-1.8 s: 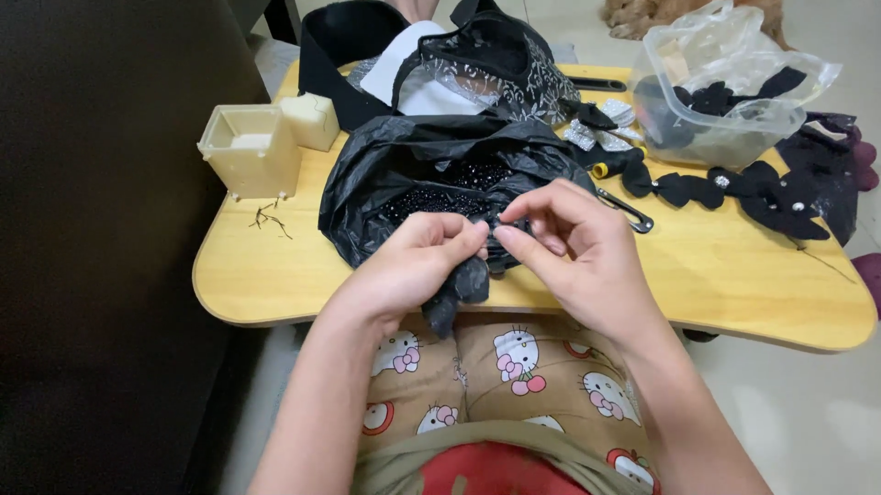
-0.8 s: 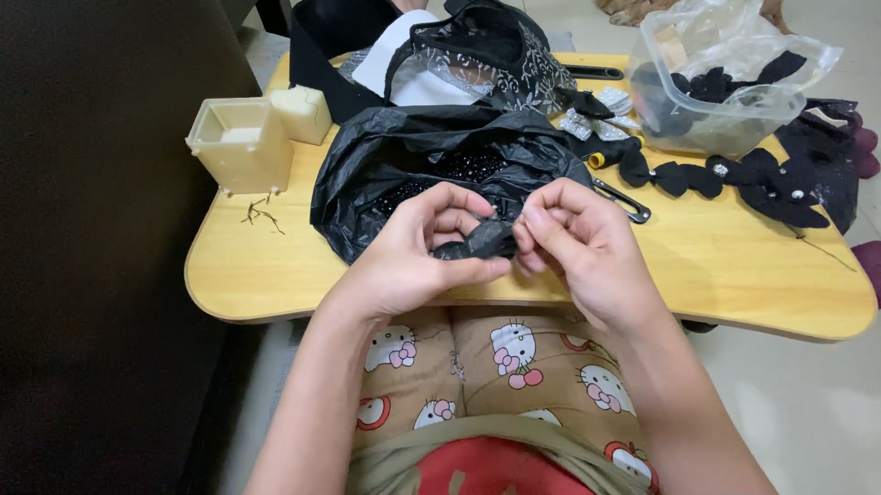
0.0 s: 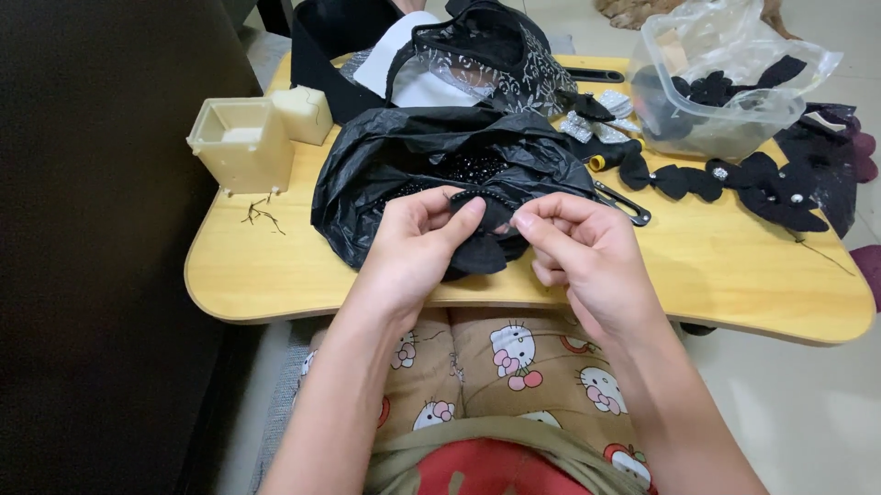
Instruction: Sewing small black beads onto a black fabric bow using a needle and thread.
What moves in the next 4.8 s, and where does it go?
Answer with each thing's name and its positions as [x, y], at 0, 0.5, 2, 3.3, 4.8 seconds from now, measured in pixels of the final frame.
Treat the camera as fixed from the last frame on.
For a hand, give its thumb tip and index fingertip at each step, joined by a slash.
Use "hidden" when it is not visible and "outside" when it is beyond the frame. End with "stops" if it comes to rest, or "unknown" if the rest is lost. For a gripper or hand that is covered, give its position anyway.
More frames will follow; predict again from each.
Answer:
black beaded fabric bow: [480, 238] [489, 237] [495, 251] [419, 236] [441, 224]
threaded sewing needle: [507, 226] [514, 214] [509, 220] [556, 194] [479, 211]
left hand: [476, 204]/[488, 205] [479, 211]/[487, 206] [495, 224]/[501, 215] [414, 200]/[417, 194] [462, 209]/[465, 200]
right hand: [518, 220]/[512, 221] [518, 217]/[507, 216] [517, 227]/[512, 225] [569, 195]/[563, 187] [488, 234]/[482, 232]

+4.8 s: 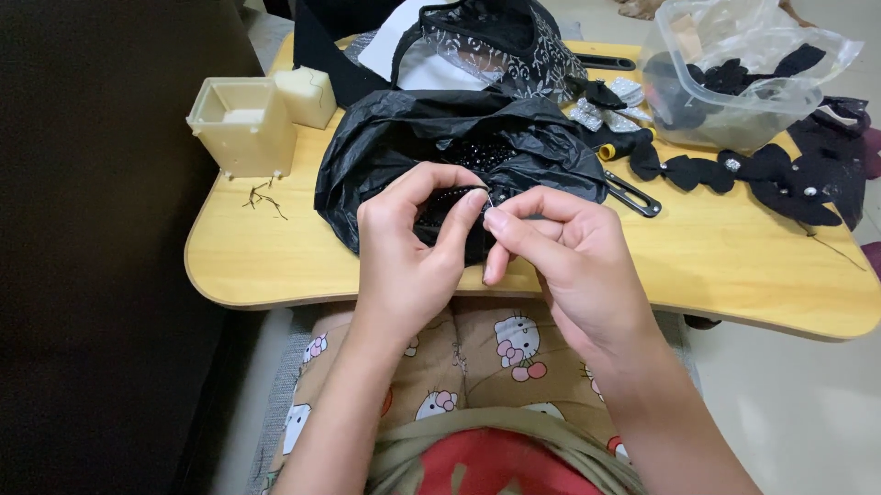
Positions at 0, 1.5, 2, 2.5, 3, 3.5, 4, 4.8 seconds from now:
black beaded fabric bow: [452, 216] [515, 255] [511, 258] [493, 267] [496, 248] [499, 234] [527, 227] [529, 224]
threaded sewing needle: [490, 203] [601, 163] [661, 152] [636, 155] [645, 150] hidden hidden hidden
left hand: [473, 201]/[476, 192] [523, 235]/[532, 219] [518, 233]/[513, 201] [519, 236]/[505, 212] [494, 232]/[481, 200] [496, 211]/[471, 188] [449, 179]/[431, 178] [473, 213]/[474, 155]
right hand: [499, 227]/[492, 225] [616, 161]/[599, 177] [672, 152]/[640, 161] [639, 152]/[613, 166] [641, 150]/[612, 169] [512, 221]/[509, 223] [548, 212]/[542, 217] [551, 210]/[545, 212]

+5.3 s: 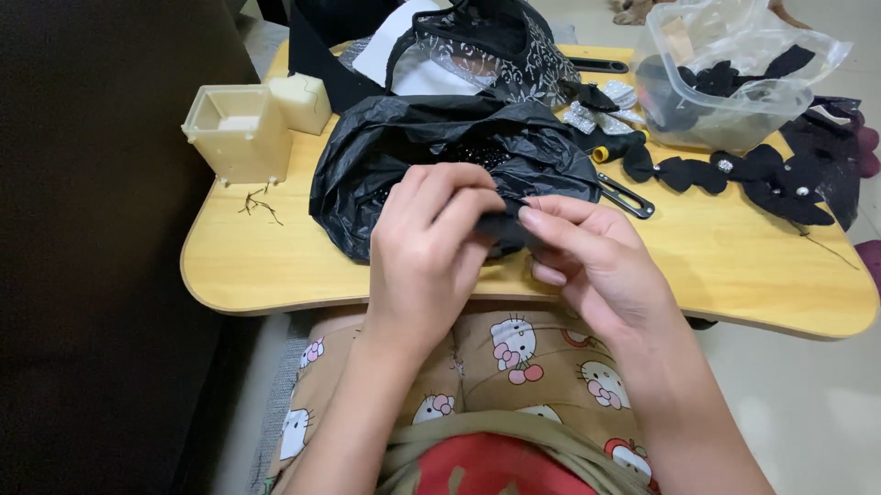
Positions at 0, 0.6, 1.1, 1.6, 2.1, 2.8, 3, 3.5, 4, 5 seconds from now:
black beaded fabric bow: [505, 228] [453, 197] [450, 187] [449, 185] [455, 186] [455, 189] [456, 191] [467, 201] [482, 207] [458, 193]
threaded sewing needle: hidden [560, 180] [495, 218] [495, 225] [495, 222] [498, 217] [498, 217] [492, 213] [506, 204] [555, 177]
left hand: [490, 225]/[494, 205] [454, 193]/[443, 184] [444, 186]/[439, 176] [443, 186]/[438, 174] [450, 187]/[442, 177] [459, 204]/[455, 180] [462, 210]/[454, 181] [477, 218]/[457, 194] [488, 228]/[468, 201] [457, 211]/[429, 177]
right hand: [534, 220]/[520, 211] [564, 189]/[552, 176] [512, 237]/[509, 234] [511, 239]/[506, 237] [512, 239]/[506, 234] [515, 233]/[509, 226] [516, 232]/[510, 226] [510, 223]/[531, 191] [520, 216]/[522, 208] [560, 187]/[558, 185]

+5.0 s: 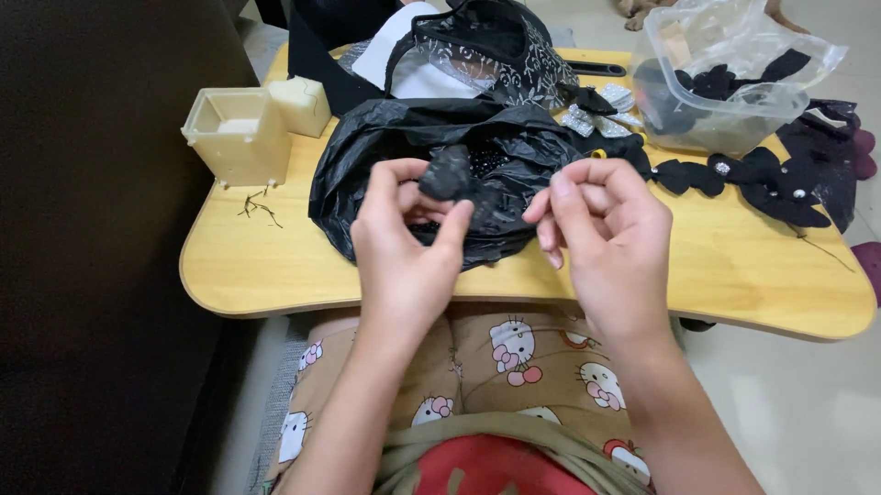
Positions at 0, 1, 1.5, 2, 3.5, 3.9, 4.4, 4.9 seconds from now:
black beaded fabric bow: [458, 193] [471, 190] [458, 193] [464, 206] [473, 227] [442, 205] stops
threaded sewing needle: [555, 176] [518, 200] [615, 164] [638, 166] [619, 157] [498, 221] [491, 228] [490, 228]
left hand: [457, 210]/[429, 176] [460, 216]/[435, 167] [449, 215]/[429, 178] [458, 225]/[449, 192] [495, 260]/[458, 215] [458, 213]/[429, 198] stops
right hand: [560, 187]/[558, 184] [534, 207]/[519, 200] [625, 172]/[616, 166] [648, 168]/[635, 169] [623, 159]/[619, 166] [509, 233]/[505, 227] [508, 240]/[499, 236] [506, 241]/[497, 237]

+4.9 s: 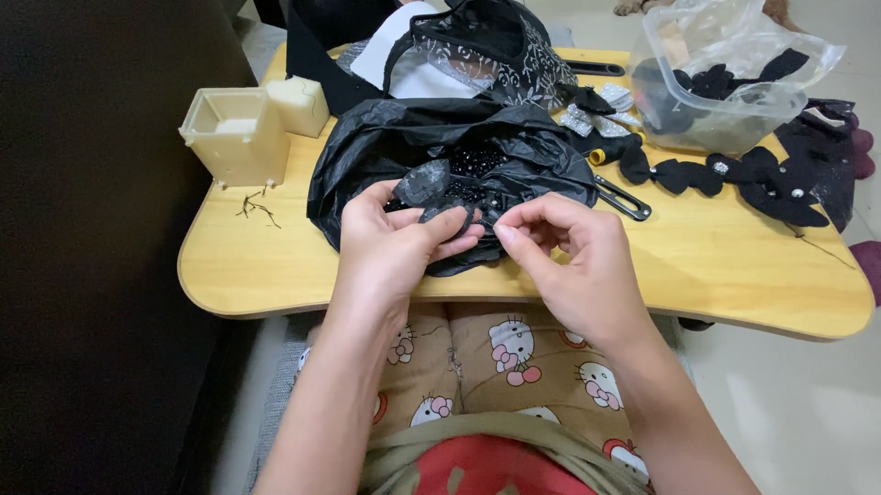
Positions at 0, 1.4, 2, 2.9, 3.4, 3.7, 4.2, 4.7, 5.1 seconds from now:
black beaded fabric bow: [438, 199] [437, 200] [436, 201] [437, 199] [441, 200] [448, 203] [463, 211] [438, 193] [430, 186]
threaded sewing needle: [489, 226] [488, 224] [486, 225] [487, 227] [485, 223] [477, 215] [481, 215] [527, 173] [477, 209]
left hand: [456, 209]/[426, 192] [458, 211]/[429, 192] [457, 208]/[428, 192] [456, 209]/[426, 193] [460, 212]/[429, 193] [466, 217]/[436, 193] [474, 235]/[440, 195] [459, 214]/[419, 186] [451, 206]/[413, 176]
right hand: [505, 238]/[496, 234] [505, 238]/[496, 231] [500, 235]/[493, 230] [501, 236]/[494, 230] [496, 235]/[496, 223] [488, 220]/[527, 209] [492, 226]/[487, 225] [531, 181]/[530, 177] [492, 230]/[489, 194]

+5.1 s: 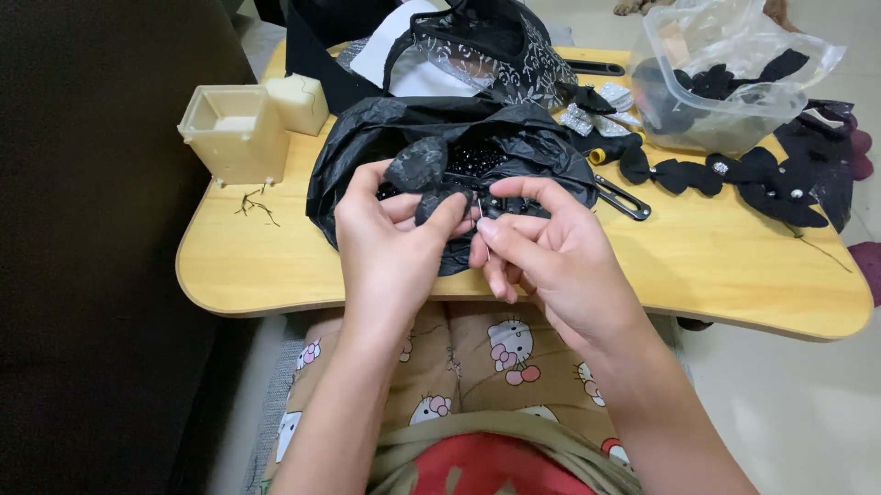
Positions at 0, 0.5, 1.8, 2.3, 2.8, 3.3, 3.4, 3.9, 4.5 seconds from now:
black beaded fabric bow: [432, 186] [451, 190] [428, 187] [429, 191] [438, 177] stops
threaded sewing needle: [479, 209] [495, 205] [521, 200] [542, 194] [541, 172] [526, 180] [514, 187] [525, 183] [527, 184]
left hand: [453, 206]/[415, 175] [466, 216]/[430, 174] [445, 201]/[441, 186] [446, 210]/[429, 189] [456, 193]/[427, 167] [461, 196]/[441, 160] stops
right hand: [494, 230]/[491, 193] [511, 213]/[497, 200] [532, 210]/[523, 214] [548, 203]/[542, 209] [547, 170]/[548, 184] [534, 174]/[541, 191] [524, 182]/[528, 200] [535, 174]/[541, 196] [538, 176]/[543, 195]

